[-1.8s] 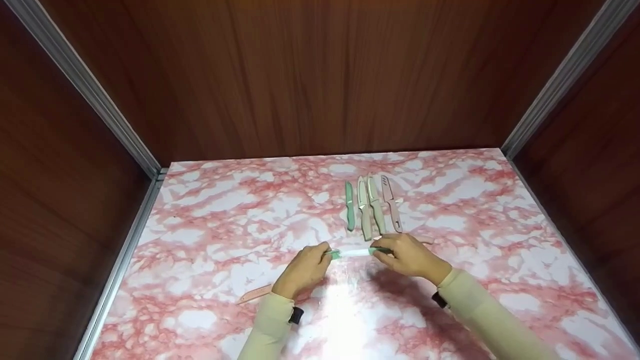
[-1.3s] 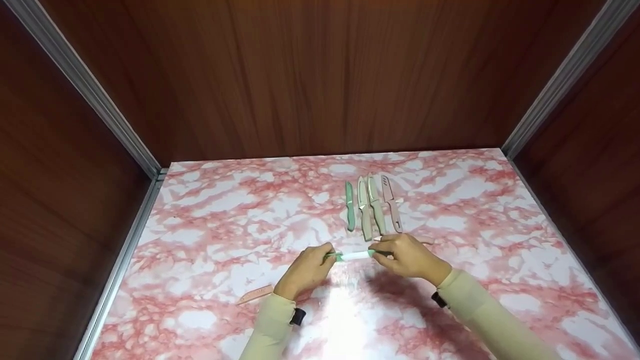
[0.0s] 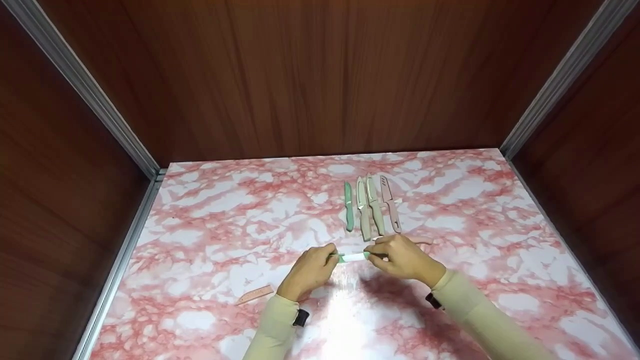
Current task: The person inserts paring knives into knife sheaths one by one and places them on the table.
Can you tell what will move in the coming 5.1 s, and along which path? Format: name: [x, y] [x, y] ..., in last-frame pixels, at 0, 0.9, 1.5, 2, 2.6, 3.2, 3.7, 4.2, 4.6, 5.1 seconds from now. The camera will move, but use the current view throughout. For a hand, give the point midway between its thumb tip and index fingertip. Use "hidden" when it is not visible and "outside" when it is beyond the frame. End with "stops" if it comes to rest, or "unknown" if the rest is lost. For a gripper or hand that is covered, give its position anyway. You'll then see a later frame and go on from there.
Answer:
green-handled paring knife: [366, 255] [363, 255] [360, 256] [360, 256] [357, 256] [356, 256] [359, 254] [377, 240] [396, 230] [415, 218]
green knife sheath: [336, 258] [338, 259] [340, 258] [343, 258] [343, 258] [344, 257] [341, 257] [357, 240] [376, 229] [398, 210]
left hand: [342, 256] [343, 255] [345, 256] [347, 255] [347, 254] [347, 254] [336, 256] [295, 263] [277, 273] [270, 285]
right hand: [371, 253] [368, 252] [364, 254] [364, 254] [360, 253] [358, 253] [363, 251] [384, 238] [403, 229] [422, 218]

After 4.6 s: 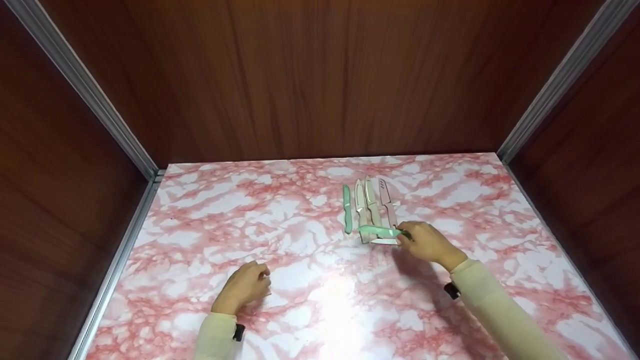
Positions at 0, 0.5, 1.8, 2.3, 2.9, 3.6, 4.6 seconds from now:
green-handled paring knife: [394, 233] [413, 221] [407, 207] stops
green knife sheath: [375, 231] [397, 213] [399, 194] stops
pink knife sheath: [254, 295] [254, 295] [265, 290] [280, 287] [294, 280] [296, 281] [318, 261]
left hand: [275, 275] [268, 287] [278, 288] [290, 284] [303, 277] [306, 278] [327, 260]
right hand: [401, 232] [420, 221] [414, 212] [412, 210] [414, 223] [410, 242] [396, 247]

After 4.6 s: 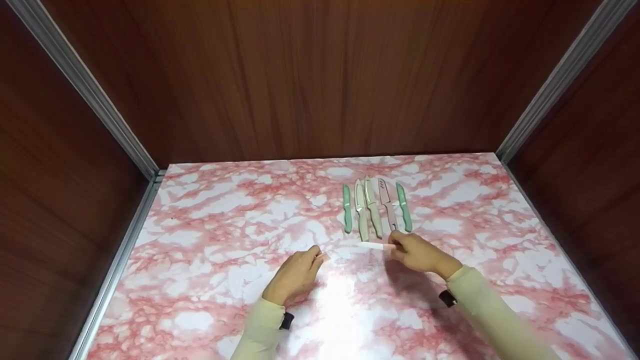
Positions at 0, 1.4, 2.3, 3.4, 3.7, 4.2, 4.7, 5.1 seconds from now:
pink-handled paring knife with white blade: [388, 247] [367, 256] [364, 258] [360, 257] stops
pink knife sheath: [318, 259] [328, 261] [331, 262] [332, 261] [332, 262] [334, 260] [336, 260] [339, 261]
left hand: [327, 258] [337, 259] [339, 259] [339, 259] [338, 259] [338, 257] [340, 257] [343, 257]
right hand: [395, 246] [373, 255] stops

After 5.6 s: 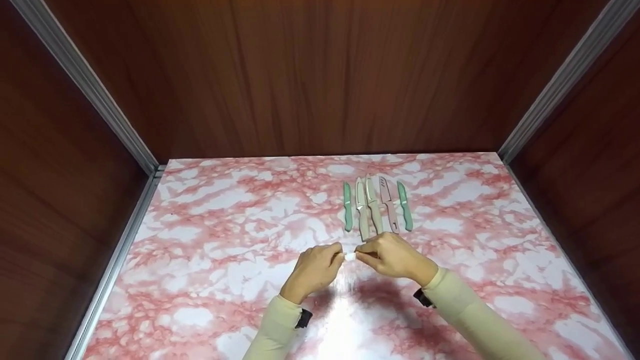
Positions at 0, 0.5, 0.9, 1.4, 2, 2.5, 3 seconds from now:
pink-handled paring knife with white blade: [358, 255] [353, 257] [357, 255] [357, 254] [372, 254] [413, 222] [437, 209]
pink knife sheath: [341, 257] [341, 258] [346, 256] [346, 255] [353, 258] [395, 216] [427, 198]
left hand: [345, 255] [346, 256] [350, 255] [352, 254] [346, 258] [316, 255] [300, 261]
right hand: [366, 255] [362, 258] [364, 256] [366, 256] [376, 254] [420, 224] [443, 212]

